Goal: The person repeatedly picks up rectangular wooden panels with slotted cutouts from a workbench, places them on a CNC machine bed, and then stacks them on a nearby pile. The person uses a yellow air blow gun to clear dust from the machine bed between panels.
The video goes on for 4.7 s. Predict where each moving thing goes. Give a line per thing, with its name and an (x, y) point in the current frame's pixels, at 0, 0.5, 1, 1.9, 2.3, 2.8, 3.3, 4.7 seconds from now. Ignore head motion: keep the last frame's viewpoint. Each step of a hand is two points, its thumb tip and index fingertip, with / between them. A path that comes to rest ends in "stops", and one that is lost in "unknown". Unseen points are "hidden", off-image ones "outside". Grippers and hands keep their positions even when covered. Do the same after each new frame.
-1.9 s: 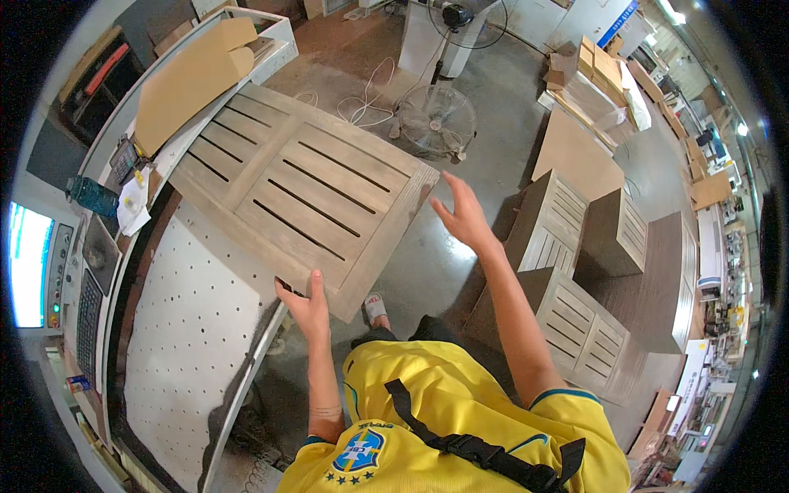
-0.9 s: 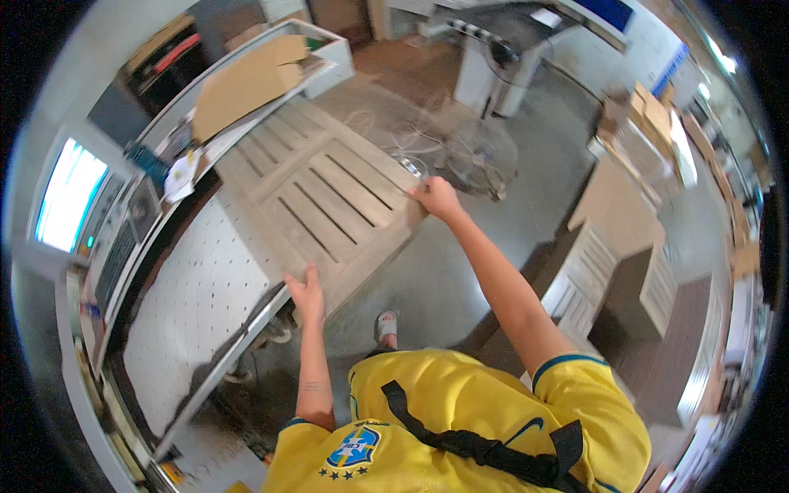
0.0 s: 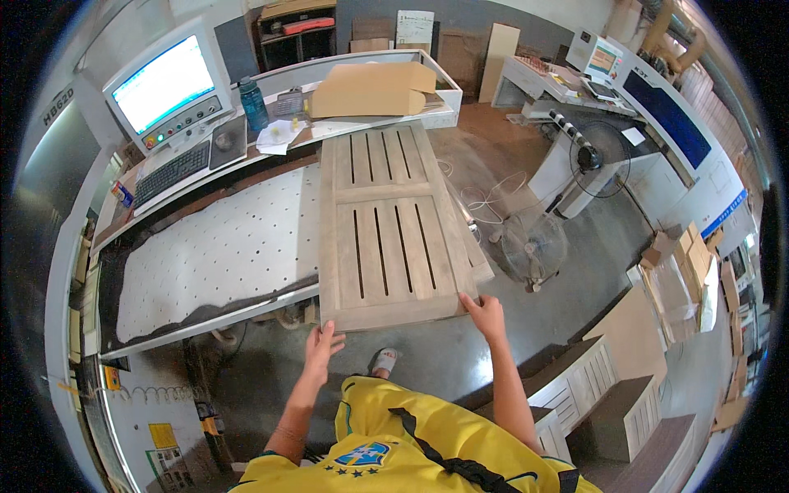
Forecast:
slotted wooden panel bundle: (387, 210) (371, 226) (347, 252) (360, 253) (391, 287) (508, 344) (538, 402) outside
left hand: (331, 321)/(332, 320) (340, 332)/(350, 333) (244, 343)/(256, 339) (220, 316)/(234, 325) (222, 241)/(229, 250) (410, 141)/(399, 156) (539, 226)/(523, 243) (571, 348)/(545, 351)
right hand: (461, 297)/(475, 308) (399, 351)/(407, 359) (401, 341)/(394, 326) (447, 183)/(464, 205) (526, 287)/(523, 320) (580, 459)/(553, 471) outside outside

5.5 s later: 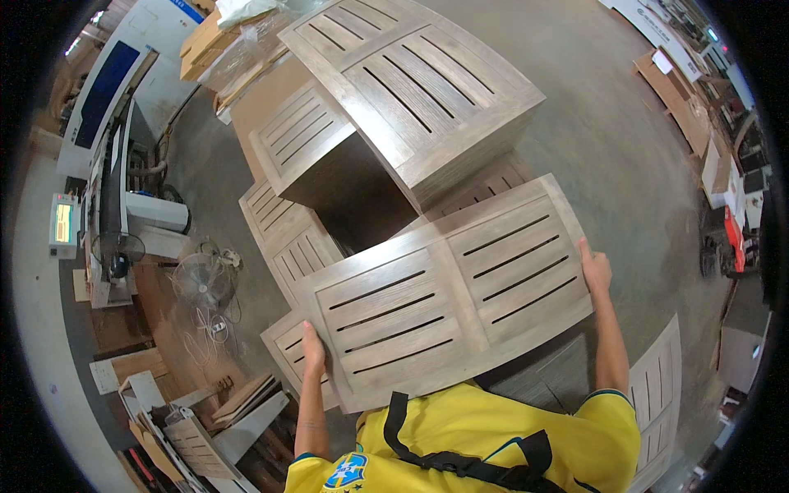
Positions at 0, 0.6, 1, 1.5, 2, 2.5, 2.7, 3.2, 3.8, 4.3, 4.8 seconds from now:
slotted wooden panel bundle: (451, 296) (472, 264) (464, 264) (467, 265) (463, 268) (461, 265) (460, 267) (460, 264) (464, 274) (481, 277) (466, 264)
left hand: (306, 321)/(318, 322) (348, 322)/(356, 321) (342, 321)/(353, 320) (360, 327)/(349, 334) (358, 326)/(355, 336) (356, 327)/(359, 336) (355, 328)/(359, 339) (356, 328)/(359, 336) (360, 333)/(360, 343) (369, 333)/(368, 340) (363, 263)/(350, 268)
right hand: (581, 240)/(588, 261) (582, 194)/(585, 215) (568, 194)/(575, 214) (565, 196)/(570, 208) (560, 195)/(567, 205) (557, 198)/(567, 208) (557, 199)/(566, 208) (555, 198)/(563, 206) (591, 220)/(605, 225) (604, 236)/(593, 236) (494, 318)/(507, 317)

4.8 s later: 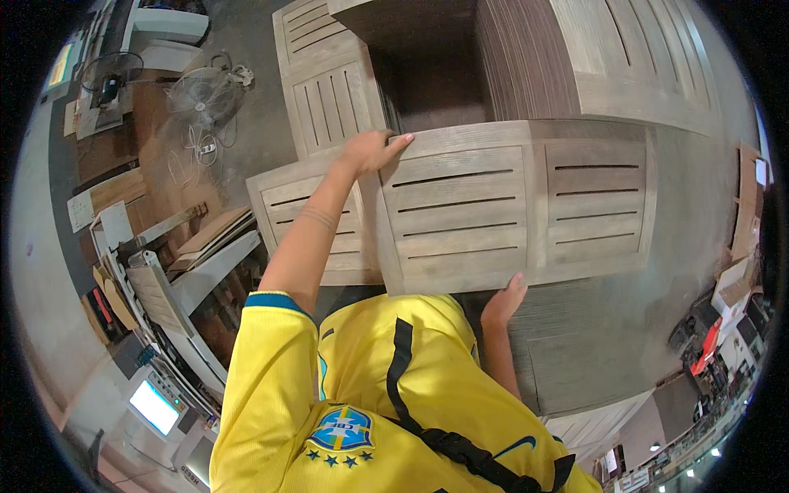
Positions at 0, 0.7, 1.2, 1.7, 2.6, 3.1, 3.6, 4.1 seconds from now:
slotted wooden panel bundle: (528, 203) (527, 210) (512, 204) (510, 201) (509, 210) (494, 208) (490, 204) (535, 208)
left hand: (409, 139)/(386, 135) (410, 141)/(391, 146) (412, 117)/(382, 121) (451, 99)/(423, 97) (280, 189)/(261, 185) (288, 245)/(283, 247) (293, 245)/(284, 247) (284, 245)/(274, 248)
right hand: (519, 272)/(527, 272) (488, 272)/(496, 265) (486, 251)/(495, 257) (480, 248)/(490, 258) (448, 253)/(486, 256) (386, 260)/(409, 237) (386, 252)/(400, 230) (621, 217)/(644, 221)

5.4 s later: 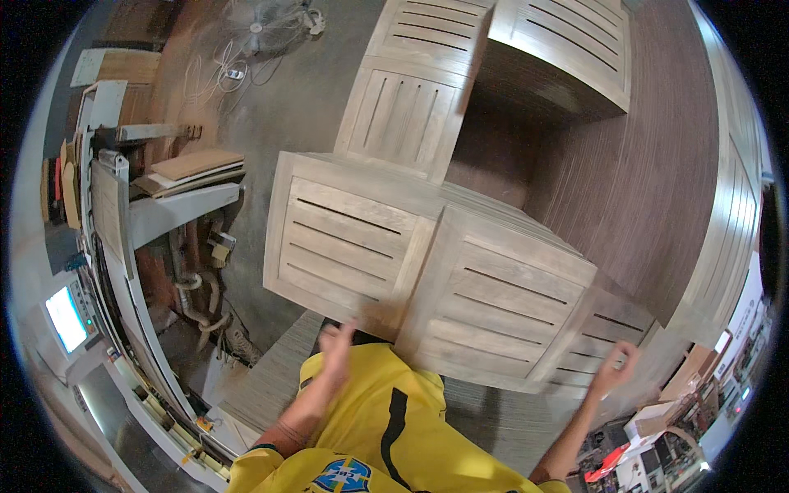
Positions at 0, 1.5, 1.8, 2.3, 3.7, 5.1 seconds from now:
slotted wooden panel bundle: (549, 323) (545, 322) (548, 328) (532, 341) (527, 288) (522, 286)
left hand: (348, 319)/(343, 325) (397, 345)/(410, 344) (312, 319)/(310, 321) (267, 216)/(268, 221) (584, 242)/(566, 209) (394, 252)/(371, 254)
right hand: (614, 345)/(619, 345) (460, 226)/(476, 216) (587, 325)/(598, 318) (627, 365)/(615, 367) (515, 363)/(506, 352) (569, 372)/(575, 385)

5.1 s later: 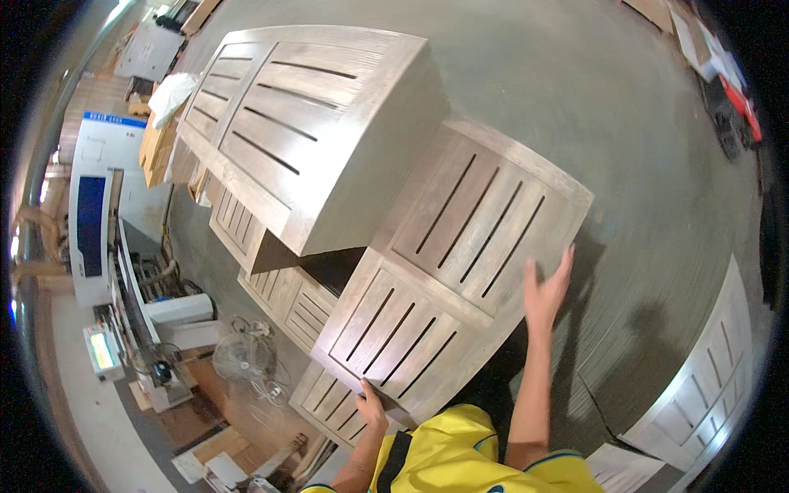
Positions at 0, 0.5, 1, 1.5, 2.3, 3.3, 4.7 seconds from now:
slotted wooden panel bundle: (438, 286) (432, 287) (448, 290) (435, 296) (433, 310) (369, 350) hidden
left hand: (362, 380)/(371, 391) (377, 386)/(384, 390) (386, 392)/(391, 407) (383, 386)/(388, 390) (350, 423)/(354, 416) (338, 336)/(338, 332) (359, 470)/(359, 465)
right hand: (526, 259)/(559, 243) (464, 127)/(475, 111) (503, 106)/(503, 91) (496, 111)/(502, 93) (478, 360)/(472, 353) (437, 408)/(451, 405) (372, 433)/(382, 431)

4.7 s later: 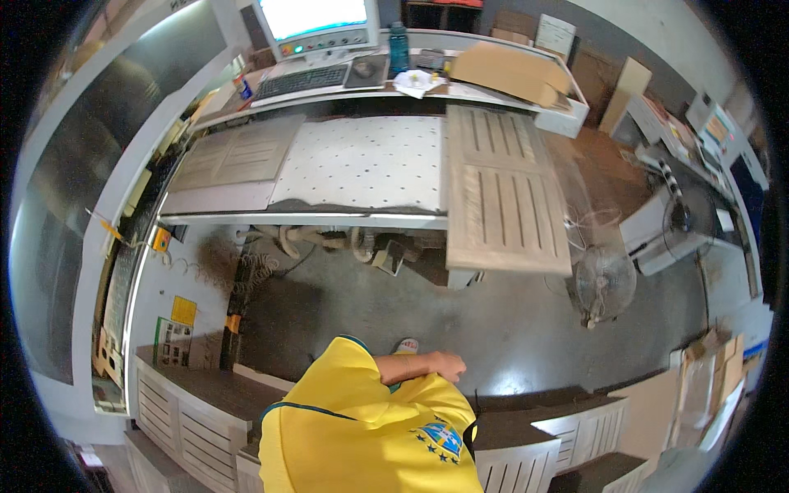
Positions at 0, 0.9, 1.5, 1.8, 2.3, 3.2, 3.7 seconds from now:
slotted wooden panel: (232, 153) (232, 153) (232, 146) (222, 148) (253, 170) (440, 195) (500, 186)
left hand: (453, 381)/(455, 373) (305, 217)/(302, 213) (292, 177)/(278, 171) (299, 185)/(282, 178) (260, 257)/(270, 236) (379, 236)/(397, 236) (434, 226)/(452, 218)
right hand: (467, 436)/(459, 442) (353, 214)/(351, 210) (353, 196)/(351, 189) (339, 217)/(344, 218) (337, 244)/(358, 256) (448, 388)/(454, 395) (491, 355)/(497, 363)

